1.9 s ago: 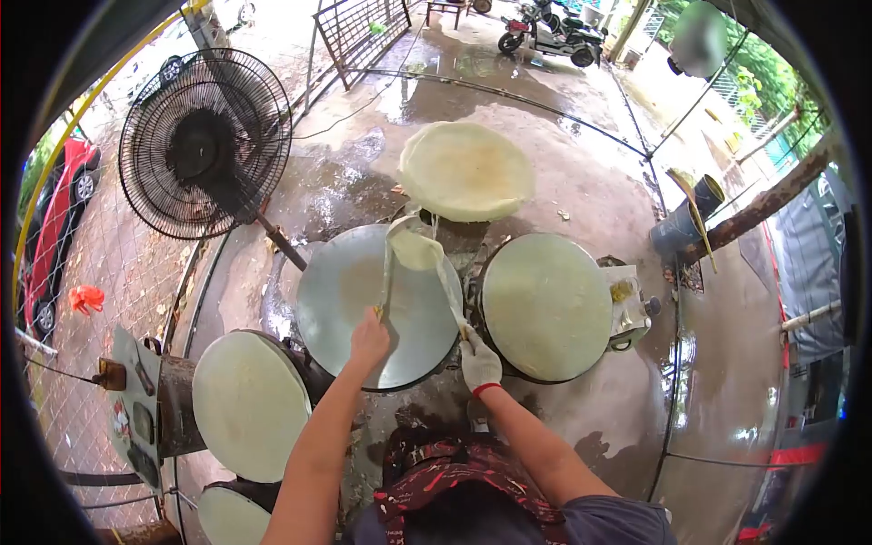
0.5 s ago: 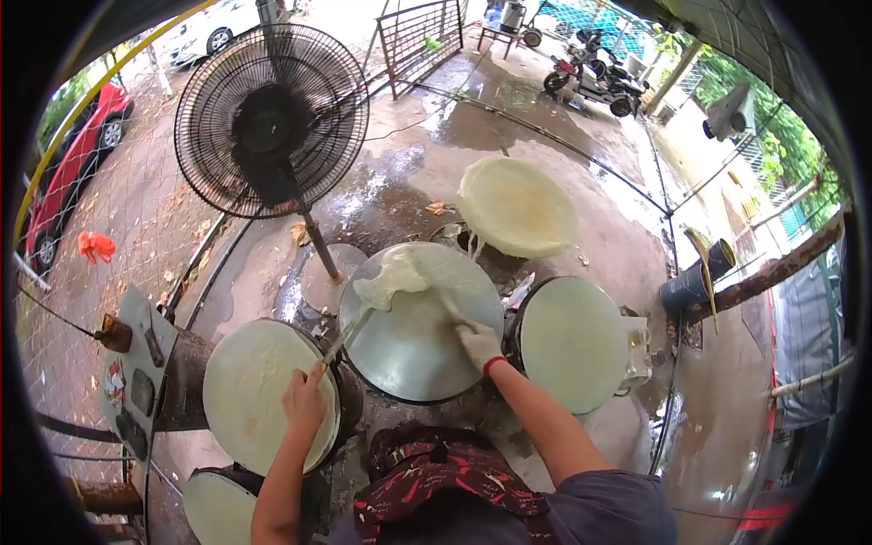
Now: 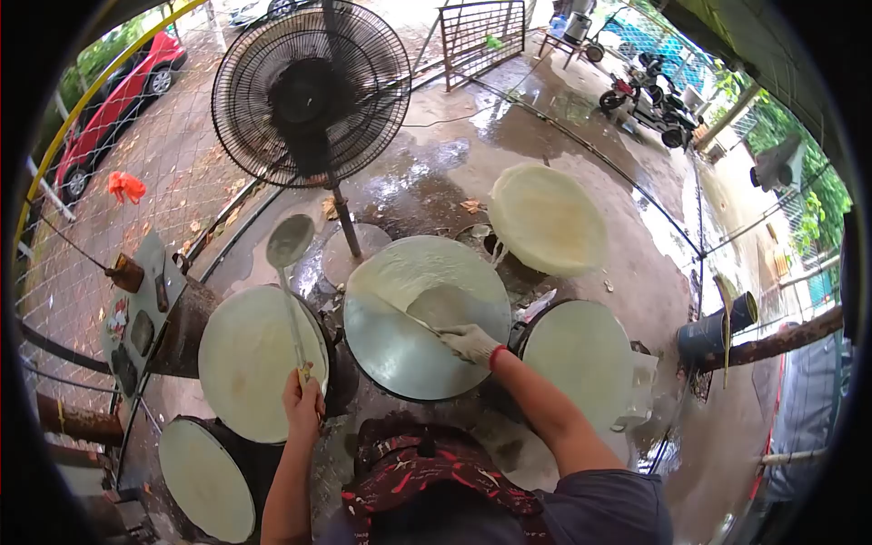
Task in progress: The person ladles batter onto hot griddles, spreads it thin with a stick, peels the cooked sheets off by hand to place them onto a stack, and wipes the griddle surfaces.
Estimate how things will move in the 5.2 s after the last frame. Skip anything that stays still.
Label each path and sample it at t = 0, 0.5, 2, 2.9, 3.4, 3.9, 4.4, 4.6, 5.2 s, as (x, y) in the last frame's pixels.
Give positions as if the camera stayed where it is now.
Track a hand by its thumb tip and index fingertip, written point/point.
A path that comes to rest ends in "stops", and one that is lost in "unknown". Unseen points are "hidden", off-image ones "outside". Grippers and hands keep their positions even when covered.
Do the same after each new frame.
long-handled metal ladle: (292, 311) (328, 397) (315, 495) (265, 526) (344, 526) (443, 499) (407, 486) (384, 489) (389, 486)
flat spreading stick with wooden handle: (429, 327) (468, 298) (490, 382) (413, 433) (465, 427) (504, 385) (503, 337) (508, 370) (500, 400)
left hand: (314, 381)/(311, 366) (349, 455)/(354, 447) (329, 537)/(337, 527) outside outside (458, 544)/(457, 537) (413, 537)/(415, 527) (392, 536)/(393, 527) (385, 521)/(393, 520)
right hand: (446, 335)/(439, 334) (470, 303)/(464, 305) (497, 404)/(489, 398) (406, 448)/(404, 446) (468, 443)/(462, 438) (512, 402)/(507, 396) (507, 339)/(507, 329) (507, 382)/(508, 365) (494, 421)/(493, 408)

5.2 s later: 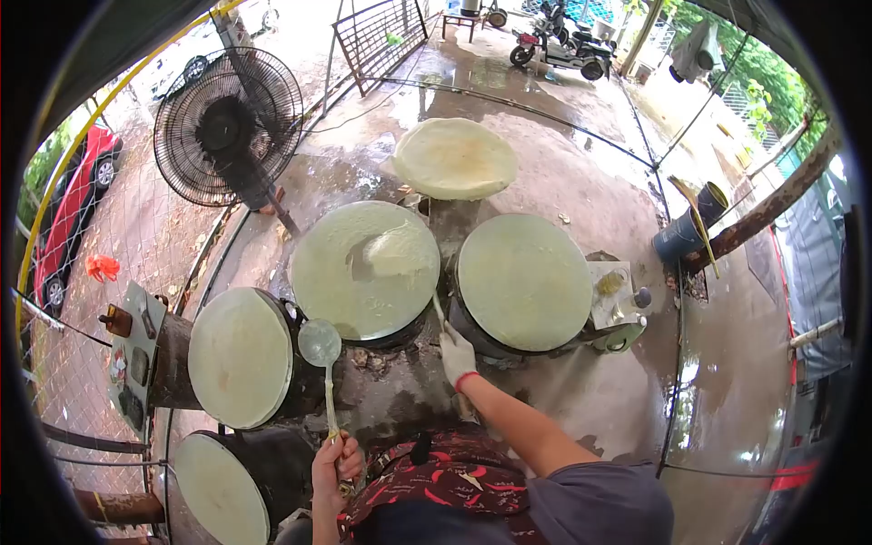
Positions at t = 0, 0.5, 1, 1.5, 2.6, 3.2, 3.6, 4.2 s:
long-handled metal ladle: (330, 395) (363, 378) (356, 360) (349, 319) outside outside outside (213, 524)
flat spreading stick with wooden handle: (440, 313) (415, 272) (408, 266) (401, 308) (178, 434) (156, 434) (187, 341) (254, 304)
thin round cooked sheet: (221, 490) (221, 490) (221, 490) (221, 490) (221, 490) (203, 497) (210, 414) (241, 365)
left hand: (336, 437)/(344, 435) (371, 420)/(381, 414) (373, 394)/(375, 399) (368, 351)/(371, 354) outside outside outside (237, 542)/(233, 533)
right hand: (439, 334)/(439, 325) (421, 277)/(415, 270) (418, 274)/(414, 270) (430, 330)/(423, 326) (190, 443)/(197, 432) (174, 458)/(177, 454) (194, 362)/(203, 356) (256, 321)/(260, 311)

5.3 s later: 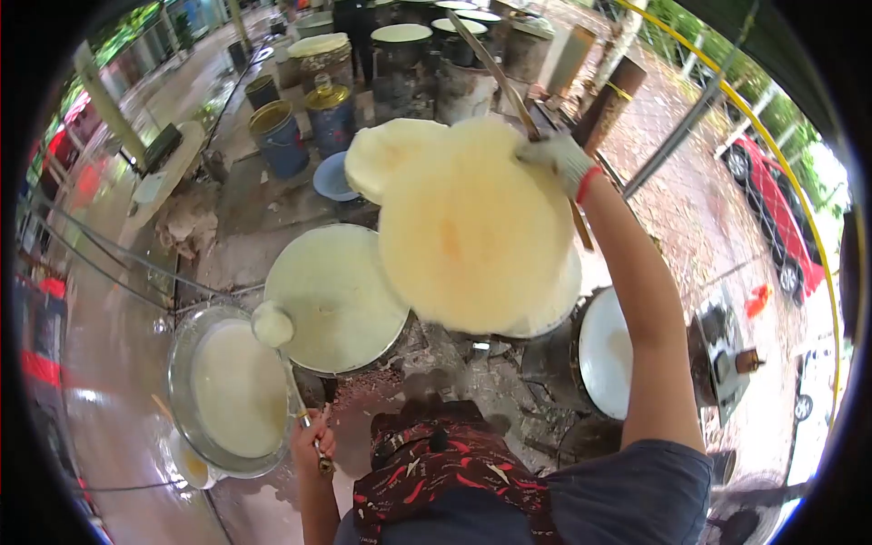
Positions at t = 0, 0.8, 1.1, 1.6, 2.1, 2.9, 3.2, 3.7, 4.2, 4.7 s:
long-handled metal ladle: (292, 379) (269, 366) (245, 402) (234, 434) (204, 416) (313, 441) (559, 477) (694, 503) (684, 476) (701, 445)
flat spreading stick with wooden handle: (525, 120) (358, 174) (327, 226) (247, 383) (240, 410) (384, 423) (579, 508) (645, 533) (651, 509) (646, 511)
thin round cooked sheet: (474, 228) (413, 161) stops
left hand: (315, 422)/(314, 413) (298, 398)/(297, 394) (260, 427)/(269, 421) (254, 453)/(256, 454) (218, 432)/(217, 440) (306, 468)/(299, 476) (537, 501)/(528, 503) (667, 516)/(667, 512) (668, 469)/(671, 467) (683, 439)/(688, 435)
right hand: (519, 150)/(520, 151) (375, 172)/(379, 173) (332, 232)/(328, 216) (253, 383)/(261, 377) (238, 406)/(244, 410) (399, 445)/(396, 420) (585, 533)/(584, 519) (637, 539)/(639, 533) (643, 513)/(642, 514) (649, 507)/(646, 505)

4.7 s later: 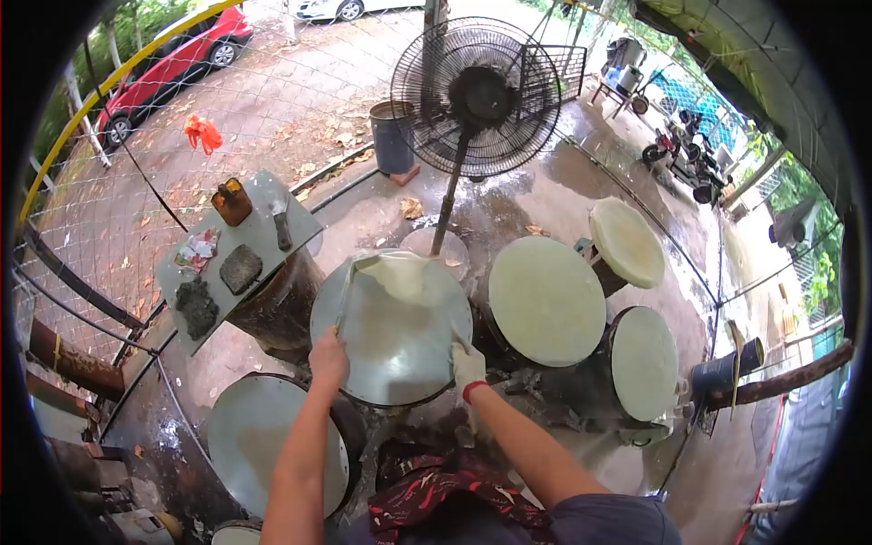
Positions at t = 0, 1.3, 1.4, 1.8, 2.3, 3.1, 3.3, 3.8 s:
long-handled metal ladle: (345, 293) (301, 376) (292, 382) (326, 397) (386, 427) (399, 432) (388, 440) (290, 496)
flat spreading stick with wooden handle: (456, 338) (388, 329) (401, 327) (424, 337) (419, 287) (442, 327) (454, 369) (407, 428)
left hand: (341, 344)/(333, 334) (324, 438)/(308, 425) (328, 437)/(317, 428) (366, 442)/(352, 439) (428, 483)/(408, 477) (432, 487)/(416, 480) (412, 498)/(398, 489) outside/(335, 539)
right hand: (449, 342)/(446, 338) (407, 330)/(403, 332) (423, 322)/(417, 323) (443, 321)/(441, 325) (434, 303)/(430, 306) (454, 328)/(449, 330) (476, 376)/(468, 375) (407, 444)/(406, 434)

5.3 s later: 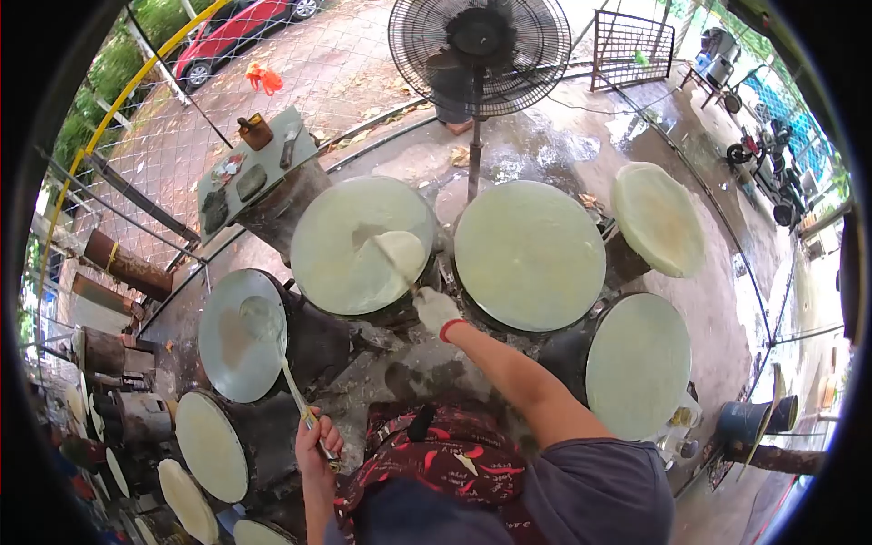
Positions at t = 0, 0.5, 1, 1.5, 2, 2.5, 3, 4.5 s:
long-handled metal ladle: (289, 375) (275, 361) (291, 352) (320, 353) (315, 309) (285, 318) (203, 334) (189, 353)
flat spreading stick with wooden handle: (411, 285) (412, 244) (411, 268) (405, 263) (423, 279) (408, 284) (321, 308) (243, 329)
left hand: (314, 422)/(315, 409) (293, 406)/(292, 396) (298, 394)/(301, 384) (326, 389)/(329, 386) (335, 341)/(332, 345) (298, 368)/(301, 363) (229, 378)/(229, 370) (193, 392)/(188, 375)
right hand: (415, 302)/(422, 303) (414, 260)/(418, 253) (411, 282)/(413, 273) (410, 261)/(410, 256) (424, 302)/(421, 299) (410, 293)/(409, 282) (336, 330)/(336, 317) (247, 341)/(252, 330)

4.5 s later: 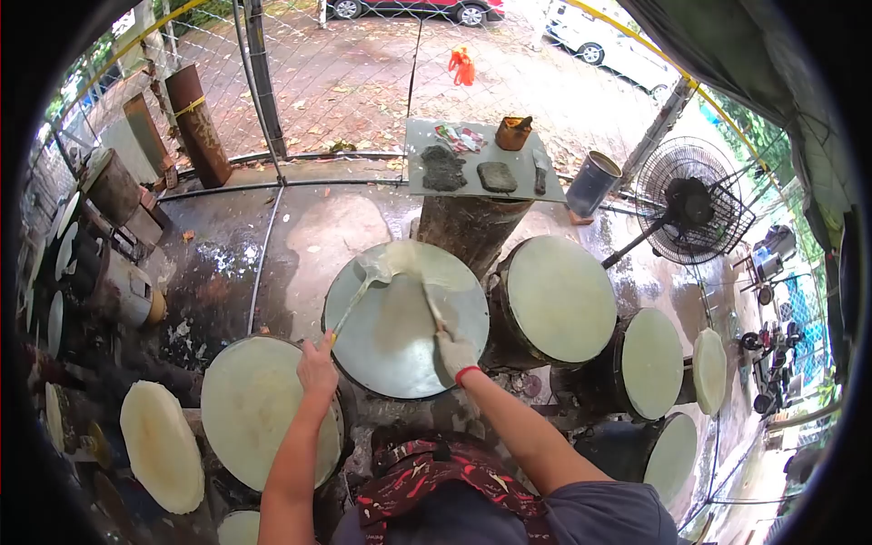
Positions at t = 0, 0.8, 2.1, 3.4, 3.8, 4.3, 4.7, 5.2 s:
long-handled metal ladle: (350, 307) (283, 331) (348, 464) outside outside (398, 537) (490, 470) (496, 444)
flat spreading stick with wooden handle: (437, 317) (406, 319) (451, 287) (403, 437) (421, 437) (488, 406) (509, 360) (496, 394)
left hand: (323, 356)/(329, 332) (318, 392)/(313, 376) (398, 482)/(380, 471) outside outside outside (524, 502)/(516, 493) (525, 481)/(519, 472)
right hand: (441, 333)/(446, 323) (426, 327)/(422, 323) (458, 290)/(456, 295) (401, 458)/(403, 448) (425, 452)/(423, 444) (492, 426)/(484, 423) (522, 376)/(515, 373) (527, 400)/(516, 394)

